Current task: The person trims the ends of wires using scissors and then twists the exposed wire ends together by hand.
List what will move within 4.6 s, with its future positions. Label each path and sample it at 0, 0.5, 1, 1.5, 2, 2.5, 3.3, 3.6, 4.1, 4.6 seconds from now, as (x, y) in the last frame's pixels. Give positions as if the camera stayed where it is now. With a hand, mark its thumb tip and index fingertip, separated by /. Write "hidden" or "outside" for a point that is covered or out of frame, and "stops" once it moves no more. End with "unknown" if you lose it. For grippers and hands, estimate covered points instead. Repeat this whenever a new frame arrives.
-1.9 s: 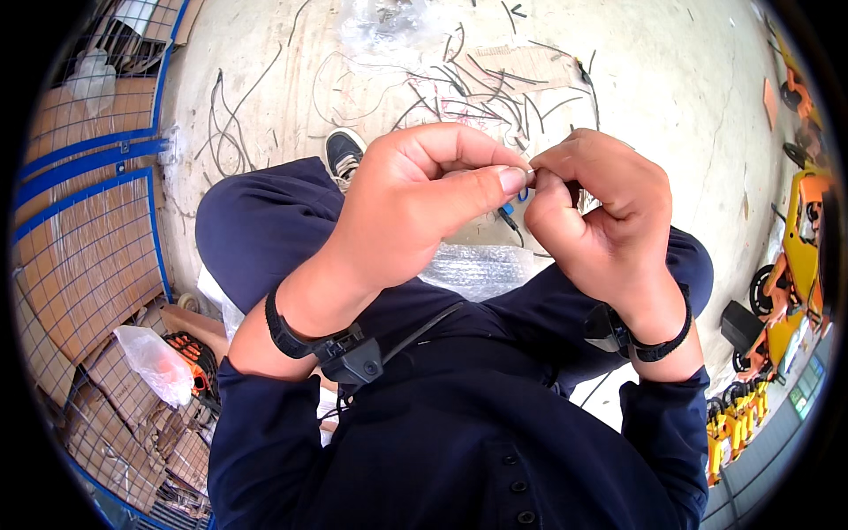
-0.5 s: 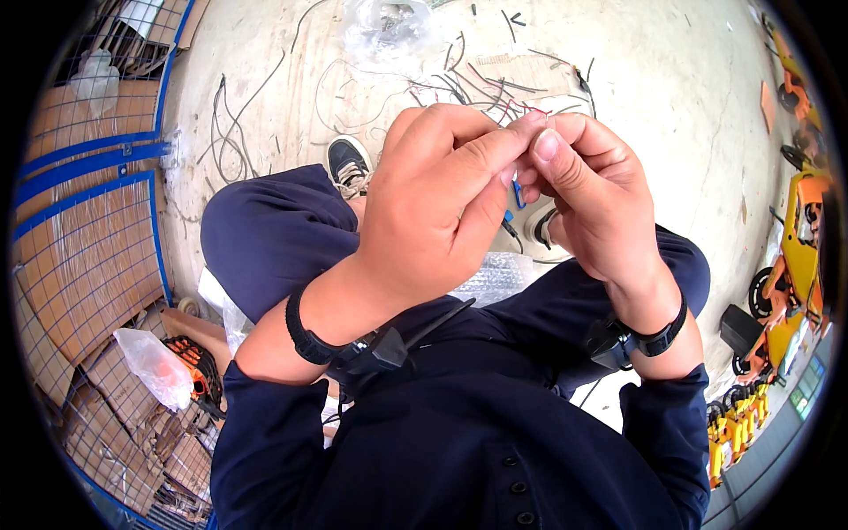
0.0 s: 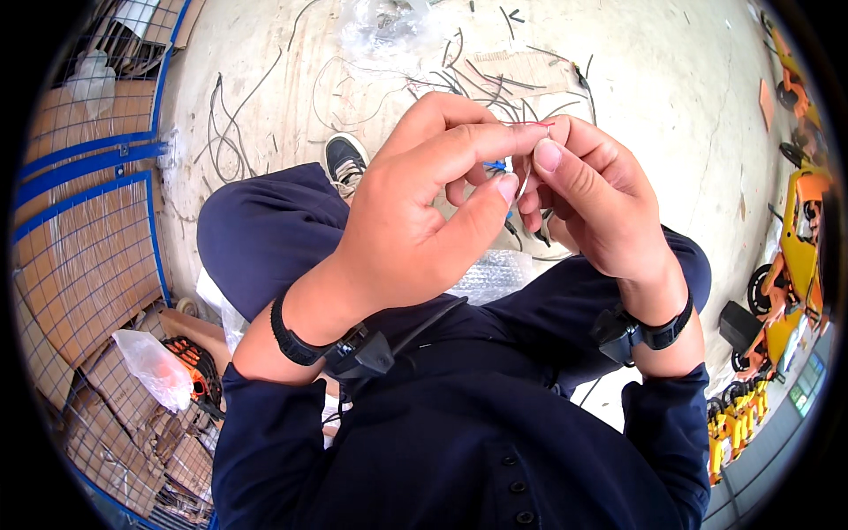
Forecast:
thin red and white wire: (533, 126) (539, 156) (536, 183) (557, 149) (533, 180) (513, 209) (512, 211) (519, 219) (508, 191) (505, 217)
left hand: (494, 188)/(534, 131) (517, 178)/(523, 145) (508, 177)/(510, 168) (441, 133)/(442, 132) (520, 204)/(508, 178) (489, 210)/(479, 214) (484, 188)/(486, 242) (505, 226)/(477, 230) (486, 193)/(466, 213) (477, 198)/(479, 243)
right hand: (552, 140)/(520, 158) (555, 178)/(537, 188) (562, 188)/(541, 195) (656, 171)/(636, 193) (554, 197)/(538, 196) (528, 224)/(519, 227) (547, 215)/(522, 233) (533, 221)/(522, 233) (516, 207)/(510, 216) (534, 216)/(507, 238)

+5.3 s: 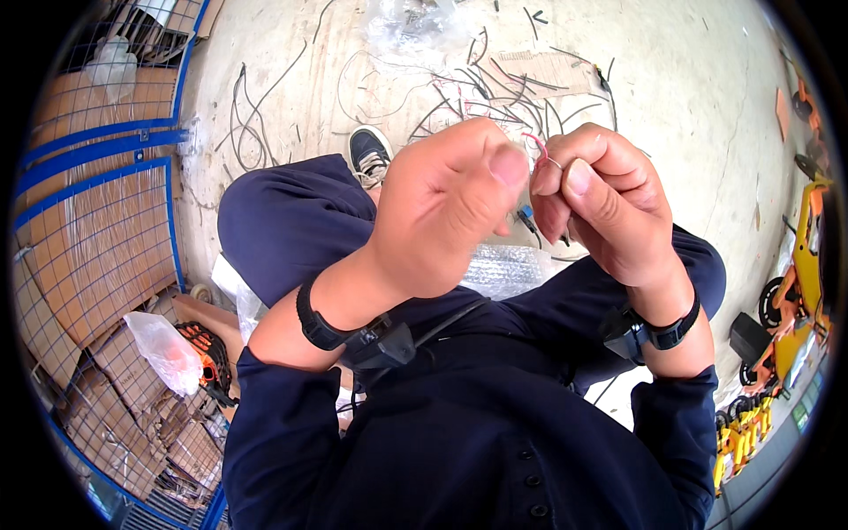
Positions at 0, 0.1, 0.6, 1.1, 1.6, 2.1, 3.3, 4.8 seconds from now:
thin red and white wire: (539, 146) (541, 171) (528, 181) (531, 139) (523, 194) (528, 179) (557, 136) (541, 174)
left hand: (506, 155)/(507, 202) (520, 169)/(505, 202) (521, 168)/(492, 183) (521, 170)/(498, 188) (492, 153)/(493, 217) (517, 182)/(496, 207) (479, 109)/(485, 124) (526, 180)/(508, 216)
right hand: (574, 174)/(546, 189) (555, 189)/(534, 196) (535, 190)/(527, 198) (546, 197)/(536, 197) (552, 210)/(522, 229) (562, 198)/(535, 210) (645, 153)/(619, 174) (553, 193)/(544, 185)

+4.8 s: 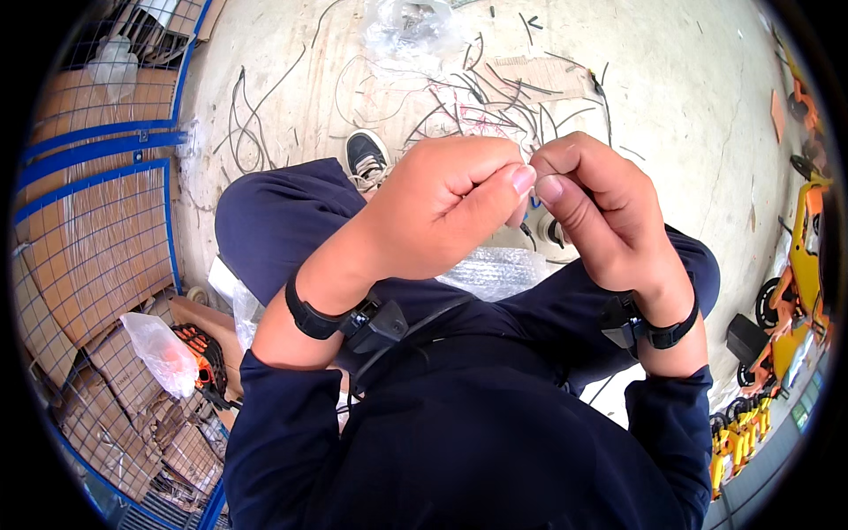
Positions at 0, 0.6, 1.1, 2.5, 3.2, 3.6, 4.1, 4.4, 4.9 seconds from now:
thin red and white wire: (533, 170) (553, 173) (547, 161) (552, 101) (326, 54) (333, 122) (483, 97) (546, 121) (558, 176)
blue-handled scissors: (534, 199) (534, 199) (534, 199) (534, 199) (534, 199) (527, 117) (584, 71) (605, 142) (556, 222)
left hand: (519, 175)/(501, 211) (518, 167)/(524, 181) (518, 161)/(524, 141) (553, 60)/(558, 67) (295, 14)/(323, 17) (277, 36)/(309, 52) (474, 90)/(498, 83) (523, 129)/(545, 108) (538, 178)/(558, 157)
right hand: (545, 188)/(536, 180) (583, 169)/(552, 191) (566, 168)/(554, 174) (562, 129)/(549, 114) (531, 179)/(547, 166) (528, 191)/(535, 183) (587, 87)/(586, 89) (624, 175)/(605, 141) (574, 222)/(578, 220)

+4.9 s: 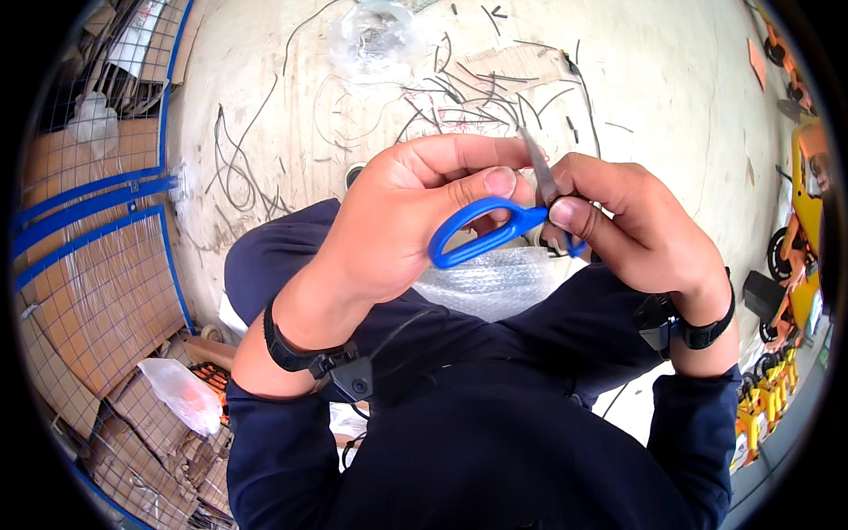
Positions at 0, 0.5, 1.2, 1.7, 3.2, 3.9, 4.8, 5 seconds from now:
thin red and white wire: (525, 170) (523, 170) (525, 177) (533, 172) (534, 171) (540, 159) (541, 160) (547, 161)
blue-handled scissors: (546, 212) (546, 162) (535, 163) (534, 180) (531, 183) stops
left hand: (502, 177)/(524, 150) (504, 182)/(520, 160) (496, 195)/(517, 171) (501, 189)/(527, 160) (499, 192)/(529, 176) (504, 203)/(528, 178) (512, 203)/(524, 179) (513, 208)/(527, 183)
right hand: (552, 215)/(557, 211) (557, 159)/(552, 193) (544, 174)/(551, 195) (543, 192)/(549, 194) (545, 200)/(552, 203) (540, 204)/(553, 206) (548, 204)/(558, 208) (552, 210)/(562, 211)

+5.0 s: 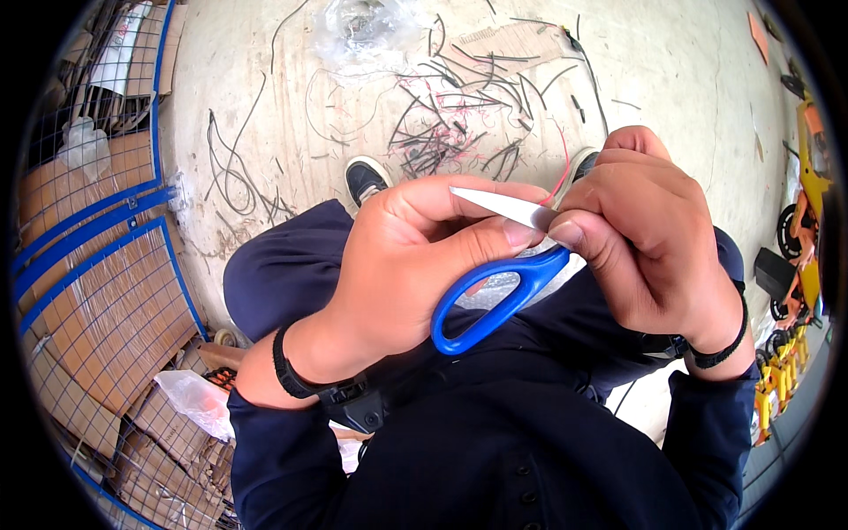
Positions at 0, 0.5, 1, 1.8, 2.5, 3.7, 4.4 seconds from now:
blue-handled scissors: (560, 238) (567, 239) (581, 236) (570, 237) (619, 207) (567, 241) (593, 196)
left hand: (526, 227)/(540, 194) (529, 226)/(540, 194) (521, 211)/(538, 177) (517, 225)/(541, 191) (517, 211)/(541, 187) (525, 217)/(544, 177) (511, 229)/(530, 201)
right hand: (570, 226)/(581, 226) (576, 226)/(585, 225) (585, 232)/(599, 224) (578, 224)/(588, 224) (628, 181)/(633, 198) (572, 234)/(583, 229) (606, 178)/(615, 192)

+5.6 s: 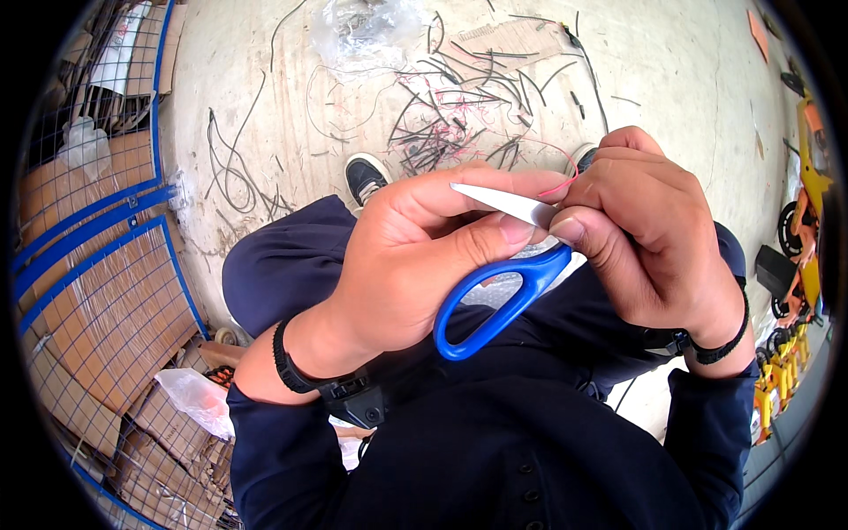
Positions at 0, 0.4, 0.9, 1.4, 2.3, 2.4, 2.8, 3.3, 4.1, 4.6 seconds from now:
thin red and white wire: (567, 172) (566, 177) (544, 153) (548, 193) (549, 155) (550, 160) (565, 168) (553, 161) (544, 156) (541, 159)
blue-handled scissors: (562, 236) (568, 230) (657, 127) (625, 169) (585, 245) (566, 238) (561, 228) (562, 218) stops
left hand: (519, 228)/(546, 177) (522, 218)/(547, 184) (503, 195)/(533, 160) (514, 201)/(533, 187) (500, 182)/(528, 168) (505, 186)/(531, 172) (508, 193)/(539, 171) (506, 185)/(532, 172) (500, 188)/(533, 167) (495, 183)/(520, 171)
right hand: (569, 226)/(580, 219) (575, 217)/(584, 216) (663, 124)/(594, 114) (563, 194)/(575, 187) (594, 246)/(585, 229) (564, 233)/(573, 230) (556, 214)/(576, 224) (565, 203)/(583, 216) (550, 212)/(566, 214) (554, 194)/(567, 205)

